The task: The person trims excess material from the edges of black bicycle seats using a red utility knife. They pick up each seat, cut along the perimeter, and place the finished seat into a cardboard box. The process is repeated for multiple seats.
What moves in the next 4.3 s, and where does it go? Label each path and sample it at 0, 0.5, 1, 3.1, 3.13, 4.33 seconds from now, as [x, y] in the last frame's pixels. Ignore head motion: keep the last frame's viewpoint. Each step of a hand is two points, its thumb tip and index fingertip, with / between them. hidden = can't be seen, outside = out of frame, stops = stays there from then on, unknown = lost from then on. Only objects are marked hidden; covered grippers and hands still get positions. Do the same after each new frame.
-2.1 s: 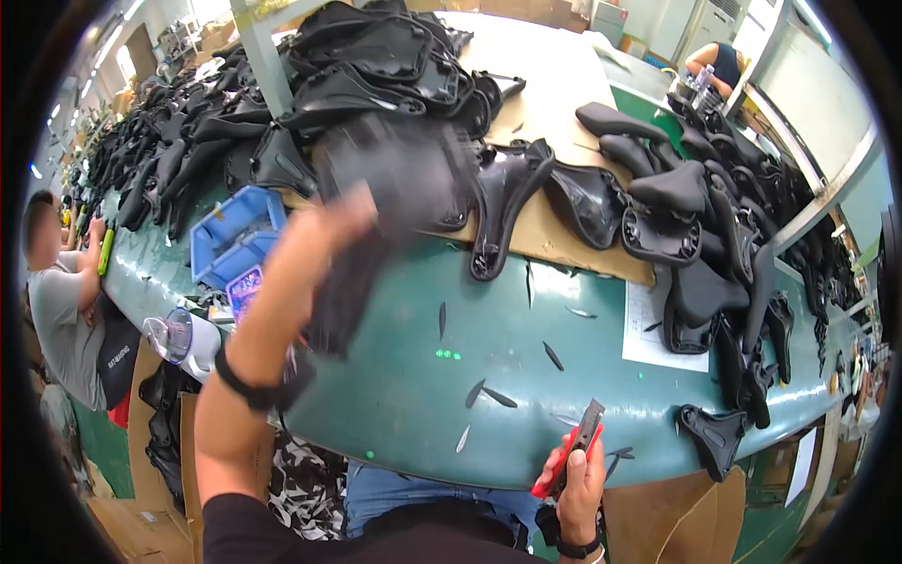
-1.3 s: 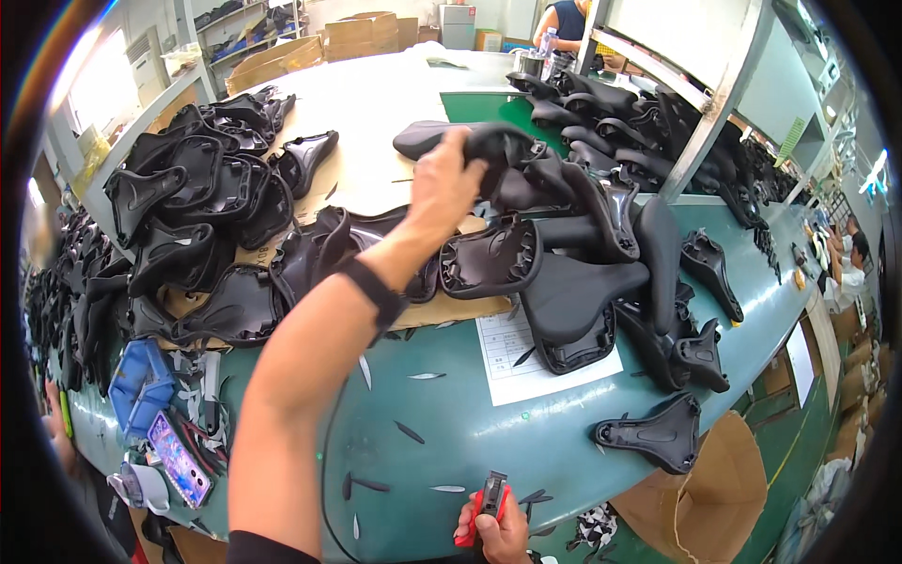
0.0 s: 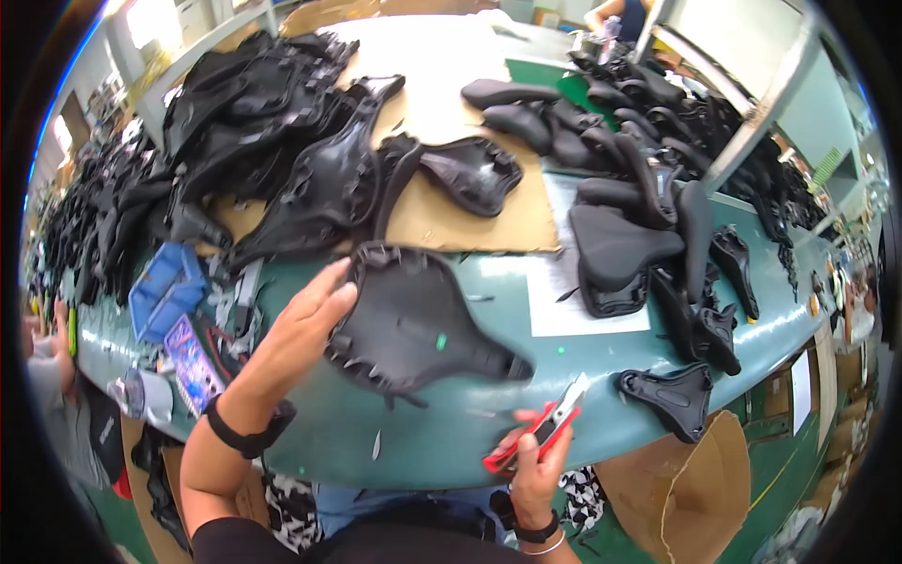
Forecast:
red utility knife: [543, 427] [471, 450] [488, 486] [459, 463] [462, 461] [448, 463]
black bicycle seat with green sticker: [416, 324] [385, 410] [385, 409] [329, 403] [328, 400] [338, 429]
left hand: [357, 290]/[368, 266] [366, 464]/[355, 421] [369, 457]/[350, 417] [410, 437]/[403, 433] [412, 428]/[405, 425] [326, 436]/[310, 406]
right hand: [522, 434]/[539, 408] [471, 474]/[473, 430] [505, 506]/[495, 464] [471, 488]/[464, 449] [471, 485]/[463, 444] [449, 488]/[461, 446]

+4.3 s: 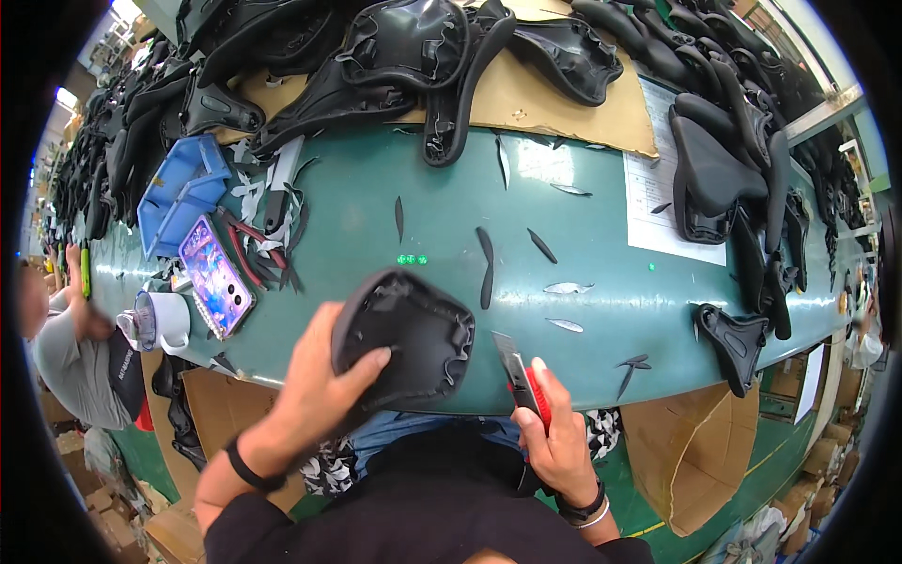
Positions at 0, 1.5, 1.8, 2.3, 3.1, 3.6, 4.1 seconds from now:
red utility knife: [523, 384] [517, 286] [516, 268] [549, 337] [604, 313] [656, 381] [690, 419]
black bicycle seat with green sticker: [404, 343] [442, 359] [468, 360] [474, 361] [137, 179] hidden hidden
black bicycle seat: [733, 343] [733, 343] [733, 343] [733, 343] [733, 343] [733, 343] [706, 340]
left hand: [386, 351]/[365, 312] [424, 379]/[438, 395] [494, 328]/[475, 324] [476, 313]/[469, 326] [135, 230]/[162, 206] [688, 250]/[674, 239] [649, 373]/[675, 333]
right hand: [521, 413]/[540, 364] [480, 340]/[503, 275] [495, 311]/[505, 241] [558, 376]/[533, 320] [574, 342]/[605, 300] [629, 384]/[653, 369] [672, 412]/[691, 406]

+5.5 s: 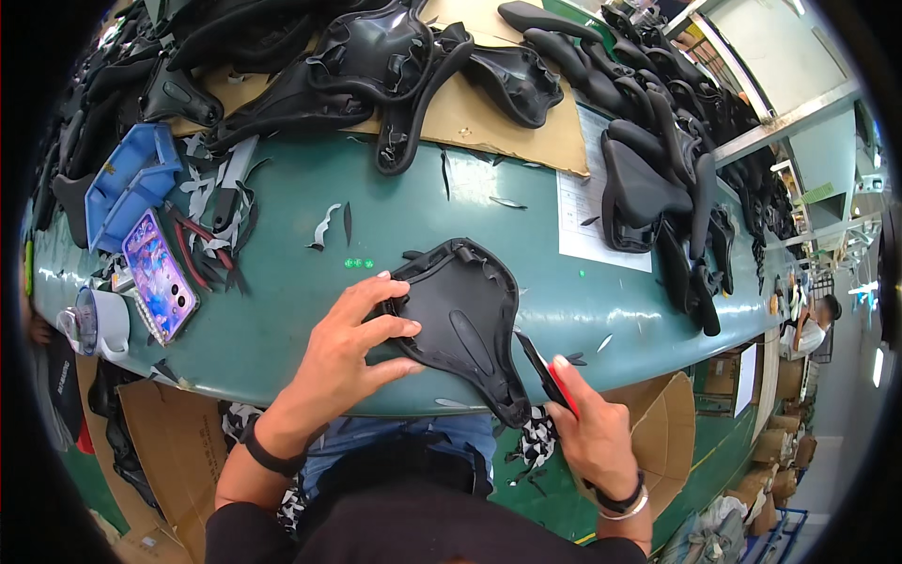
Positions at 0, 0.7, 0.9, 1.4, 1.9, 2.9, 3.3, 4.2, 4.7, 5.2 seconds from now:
red utility knife: [550, 378] [517, 358] [493, 360] [538, 341] [566, 352] [484, 357] [474, 386] [464, 346] [549, 332] [570, 349]
black bicycle seat: [462, 321] [457, 319] [367, 337] hidden hidden hidden hidden hidden hidden hidden
black bicycle seat: [641, 188] [641, 188] [641, 188] [641, 188] [649, 189] [417, 319] [411, 315] [275, 320] hidden hidden
black bicycle seat: [630, 233] [630, 233] [630, 233] [630, 233] [630, 233] [630, 233] [630, 233] [630, 233] [630, 233] [606, 212]
left hand: [407, 369]/[411, 332] [406, 300]/[387, 274] [277, 262]/[296, 253] [474, 82]/[480, 102] [613, 169]/[632, 162] [390, 386]/[388, 346] [386, 379]/[363, 333] [197, 278]/[213, 282] [511, 100]/[510, 117] [618, 170]/[624, 123]
right hand: [545, 410]/[551, 359] [514, 383]/[522, 347] [491, 379]/[490, 342] [534, 357]/[537, 328] [564, 358]/[560, 341] [497, 402]/[488, 352] [497, 408]/[468, 368] [471, 365]/[469, 326] [552, 339]/[552, 312] [573, 357]/[573, 338]

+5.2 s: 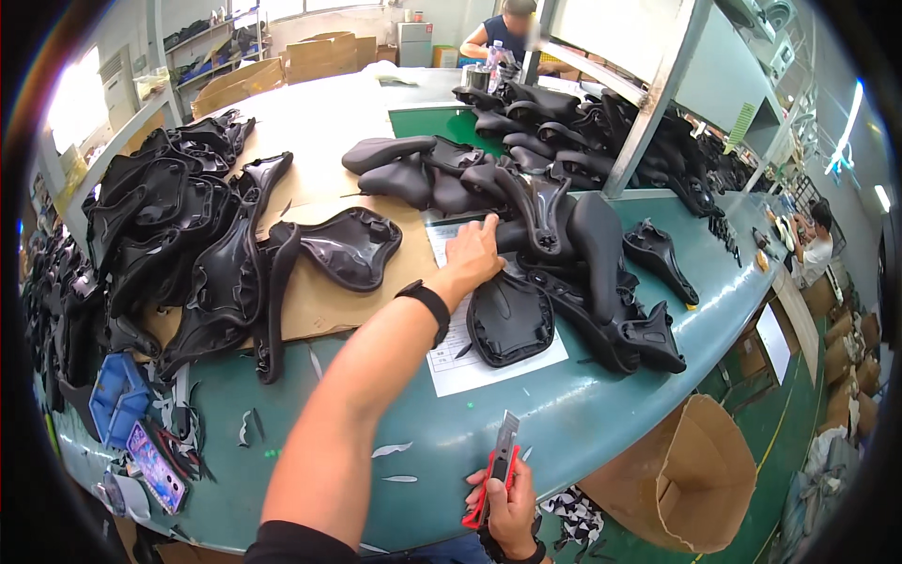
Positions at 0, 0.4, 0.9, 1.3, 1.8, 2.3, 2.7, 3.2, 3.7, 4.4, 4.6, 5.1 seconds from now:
red utility knife: [496, 468] [516, 469] [439, 497] [404, 469] [414, 486] [414, 513] [395, 516] [405, 538] [408, 554] [374, 501] [367, 475] [454, 462]
black bicycle seat: [509, 313] [486, 355] [342, 473] [343, 469] [356, 517] [372, 541] [378, 542] [379, 545] [377, 550] [359, 549] [276, 532] hidden
left hand: [504, 264]/[491, 214] [473, 349]/[461, 321] [313, 493]/[304, 449] [289, 485]/[280, 458] [305, 509]/[290, 477] [365, 505]/[357, 500] [366, 507]/[359, 504] [365, 512]/[357, 510] [360, 512]/[354, 508] [317, 509]/[321, 507] [217, 488]/[233, 491] [219, 341]/[243, 344]
right hand: [495, 477]/[502, 455] [516, 476]/[523, 452] [438, 517]/[437, 481] [399, 493]/[393, 454] [406, 508]/[410, 473] [416, 534]/[419, 492] [418, 544]/[396, 498] outside/[405, 515] outside/[409, 533] [368, 519]/[375, 495] [363, 495]/[366, 466] [449, 465]/[457, 445]

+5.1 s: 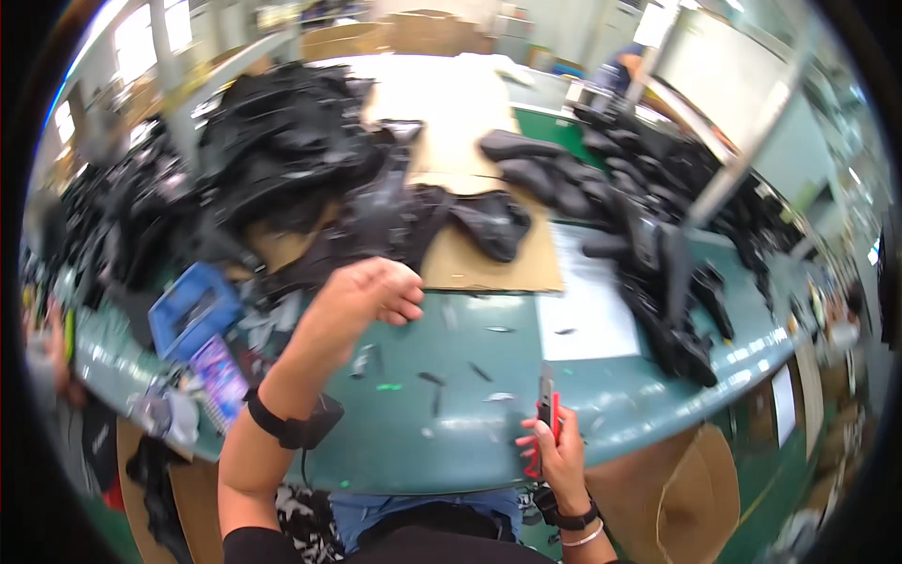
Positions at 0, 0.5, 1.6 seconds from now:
red utility knife: [545, 420] [581, 422] [611, 432]
black bicycle seat: [606, 248] [606, 251] [595, 377]
left hand: [404, 275]/[417, 284] [603, 270]/[590, 238] [539, 399]/[538, 365]
right hand: [544, 421]/[548, 407] [580, 423]/[580, 416] [608, 433]/[613, 423]

